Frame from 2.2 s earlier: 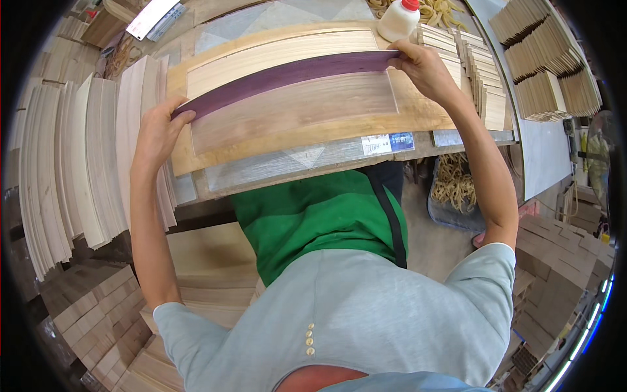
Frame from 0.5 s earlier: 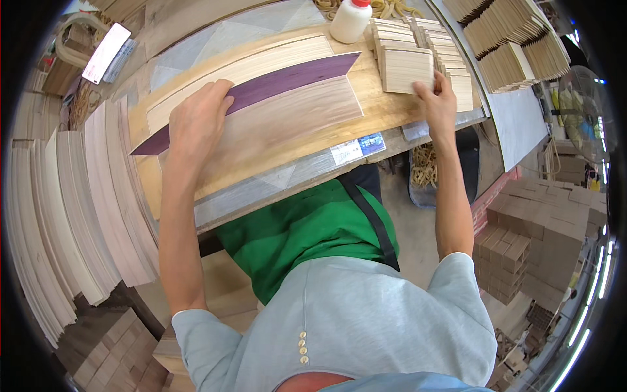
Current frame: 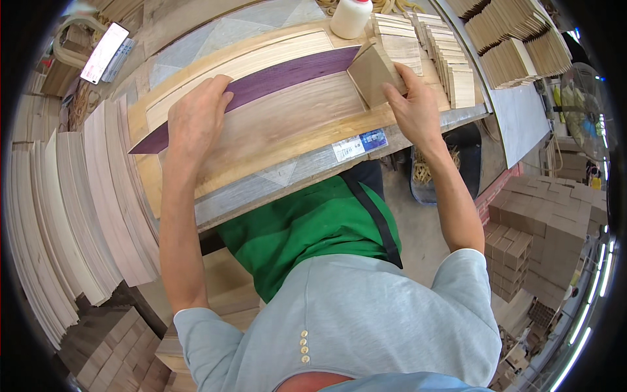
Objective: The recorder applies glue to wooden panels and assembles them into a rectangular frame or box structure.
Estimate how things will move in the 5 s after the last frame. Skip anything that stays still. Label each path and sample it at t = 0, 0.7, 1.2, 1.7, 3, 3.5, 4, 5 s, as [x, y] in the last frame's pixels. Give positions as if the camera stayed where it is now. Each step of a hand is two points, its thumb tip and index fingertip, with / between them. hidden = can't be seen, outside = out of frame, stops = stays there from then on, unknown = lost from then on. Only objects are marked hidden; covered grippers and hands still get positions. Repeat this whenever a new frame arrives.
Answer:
long wooden side panel: [240, 66] [240, 66] [240, 66] [240, 66] [240, 66] [240, 66] [240, 66] [118, 103]
small square wooden end panel: [404, 59] [404, 57] [405, 56] [277, 98] [143, 175] [147, 167] hidden hidden
left hand: [228, 95]/[225, 82] [233, 105]/[230, 74] [274, 119]/[264, 80] [272, 132]/[250, 101] [148, 184]/[131, 173] [159, 180]/[146, 169] [204, 93]/[196, 66] [72, 98]/[85, 55]
right hand: [386, 85]/[393, 66] [404, 59]/[424, 47] [425, 67]/[427, 61] [370, 85]/[362, 63] [384, 68]/[381, 48] [387, 68]/[383, 48] [427, 59]/[419, 44] [297, 183]/[245, 78]

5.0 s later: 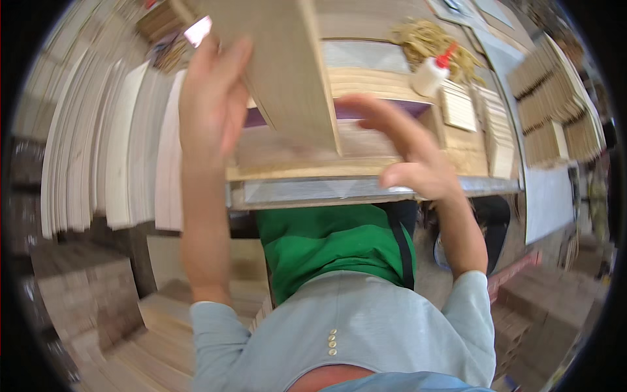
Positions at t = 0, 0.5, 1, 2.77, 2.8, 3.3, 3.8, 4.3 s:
long wooden side panel: [279, 69] [335, 127] [359, 117] [311, 129] [313, 129] [327, 127] [338, 165] [341, 143]
small square wooden end panel: [433, 124] [433, 124] [433, 124] [430, 148] [429, 148] hidden hidden hidden
left hand: [231, 41]/[243, 16] [256, 193]/[267, 116] [256, 160]/[281, 94] [218, 169]/[221, 108] [220, 167]/[216, 109] [209, 131]/[220, 132] [206, 170]/[221, 166] [199, 148]/[207, 131]
right hand: [377, 178]/[357, 99] [420, 184]/[416, 105] [451, 161]/[449, 86] [444, 167]/[438, 99] [444, 162]/[440, 97] [446, 117]/[438, 122] [447, 152]/[433, 151] [455, 136]/[440, 119]

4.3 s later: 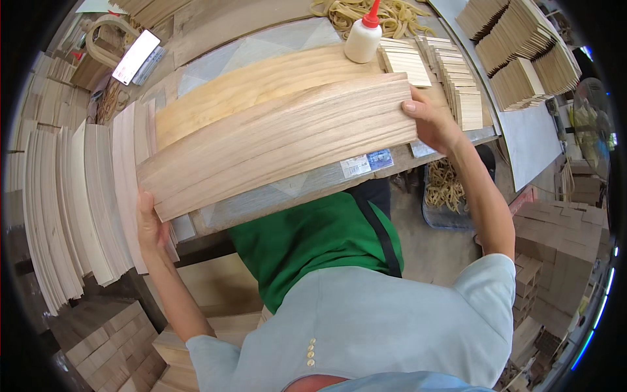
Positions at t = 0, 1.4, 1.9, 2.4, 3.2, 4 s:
long wooden side panel: [288, 154] [288, 154] [288, 154] [288, 154] [273, 90] [271, 93]
long wooden side panel: [279, 142] [294, 155] [294, 155] [294, 155] [286, 149] [288, 153]
yellow rubber band: hidden hidden [335, 60] [267, 134] hidden hidden
left hand: [148, 190]/[155, 168] [173, 236]/[152, 206] [317, 56]/outside [164, 186]/[154, 159] [154, 140]/[165, 136] [158, 152]/[170, 147]
right hand: [404, 101]/[387, 83] outside outside [414, 82]/[405, 61] [380, 57]/[374, 61] [387, 61]/[383, 80]

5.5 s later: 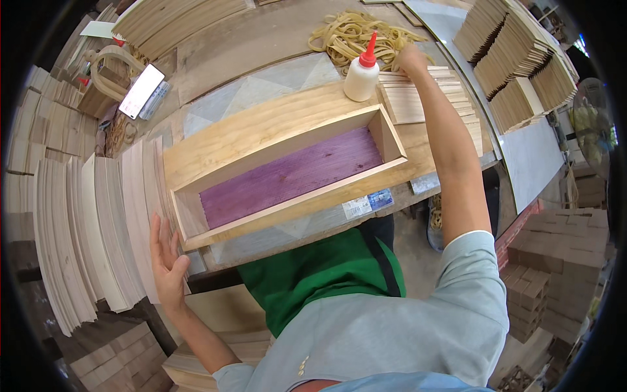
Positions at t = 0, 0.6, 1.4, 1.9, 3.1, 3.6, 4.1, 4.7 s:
yellow rubber band: hidden [412, 32] [308, 215] [262, 164] hidden hidden hidden hidden
left hand: [187, 254]/[158, 214] [178, 257]/[157, 227] [232, 229]/[226, 195] [178, 213]/[174, 189] [179, 192]/[181, 177] [179, 192]/[180, 178] [217, 234]/[185, 169] [209, 236]/[195, 167]
right hand: [400, 56]/[400, 59] [415, 19]/[415, 19] [393, 169]/[380, 155] [401, 116]/[394, 97] [381, 104]/[375, 103] [391, 107]/[389, 107] [388, 166]/[354, 106] [391, 170]/[352, 113]

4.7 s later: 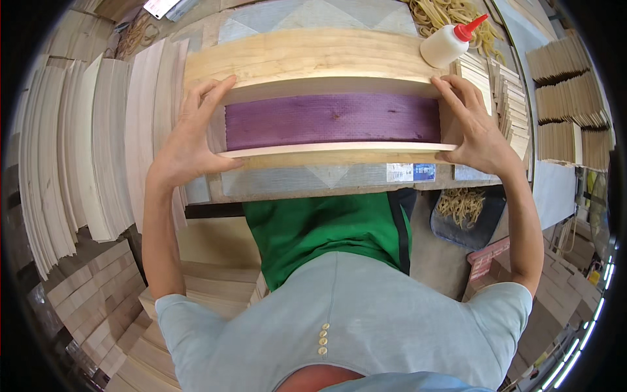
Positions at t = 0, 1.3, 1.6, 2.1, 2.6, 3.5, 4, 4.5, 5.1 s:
long purple-faced panel: [331, 120] [331, 117] [330, 121] [330, 124] [343, 124] [328, 110] [331, 124] [331, 130] [329, 120]
long wooden side panel: [331, 85] [316, 77] [313, 81] [319, 89] [331, 85] [321, 77] [323, 83] [322, 85] [329, 86]
long wooden side panel: [335, 153] [321, 151] [315, 153] [318, 161] [344, 155] [315, 139] [319, 154] [318, 164] [329, 154]
small square wooden end panel: [449, 122] hidden [441, 114] [453, 108] [466, 101] [453, 106] [446, 109] [446, 113] [447, 118]
small square wooden end panel: [218, 127] [210, 114] [205, 115] [212, 123] [215, 124] [203, 108] [204, 113] [204, 120] [211, 124]
left hand: [227, 162]/[230, 76] [255, 158]/[260, 125] [349, 152]/[351, 124] [394, 219]/[407, 185] [334, 165]/[327, 100] [304, 190]/[304, 162] [354, 164]/[354, 128] [359, 156]/[362, 132] [296, 180]/[274, 96]
right hand: [449, 149]/[437, 76] [435, 145]/[401, 61] [427, 140]/[393, 58] [417, 153]/[394, 74] [418, 153]/[400, 74] [427, 134]/[403, 55] [435, 134]/[403, 53] [431, 139]/[402, 57] [426, 150]/[411, 72]

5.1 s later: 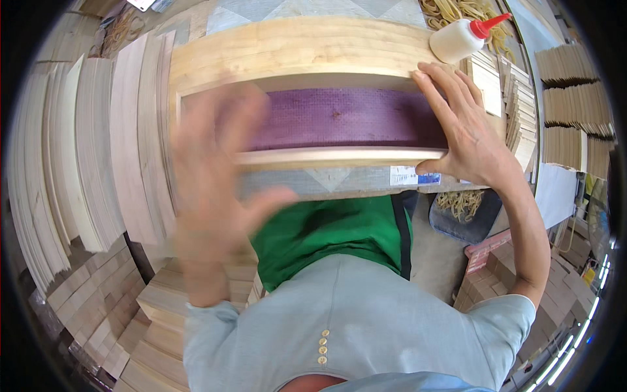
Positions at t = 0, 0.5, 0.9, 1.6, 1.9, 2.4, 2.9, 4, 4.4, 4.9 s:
long purple-faced panel: [328, 118] [332, 117] [338, 122] [362, 122] [362, 121] [325, 124] [325, 124] [323, 117] [323, 117] [325, 122]
long wooden side panel: [328, 80] [332, 81] [338, 85] [361, 87] [363, 85] [322, 87] [322, 87] [323, 74] [321, 77] [324, 83]
long wooden side panel: [328, 157] [335, 159] [341, 161] [362, 162] [364, 159] [319, 162] [319, 162] [322, 163] [317, 159] [323, 165]
small square wooden end panel: [460, 124] [465, 137] [485, 146] [471, 130] [472, 128] [467, 133] [467, 133] [462, 131] stops
left hand: [292, 192]/[264, 101] [216, 170]/[218, 76] [234, 150]/[215, 61] [329, 89]/[326, 74] [328, 86]/[329, 67] [159, 16]/[147, 1] outside [216, 172]/[192, 75] [183, 127]/[181, 92] [186, 151]/[176, 112]
right hand: [433, 154]/[425, 71] [456, 152]/[451, 76] [478, 135]/[486, 72] [475, 103]/[465, 100] [476, 99]/[467, 91] [499, 123]/[488, 109] [498, 182]/[517, 130] [457, 170]/[467, 80] [494, 118]/[489, 87] [483, 115]/[477, 88]

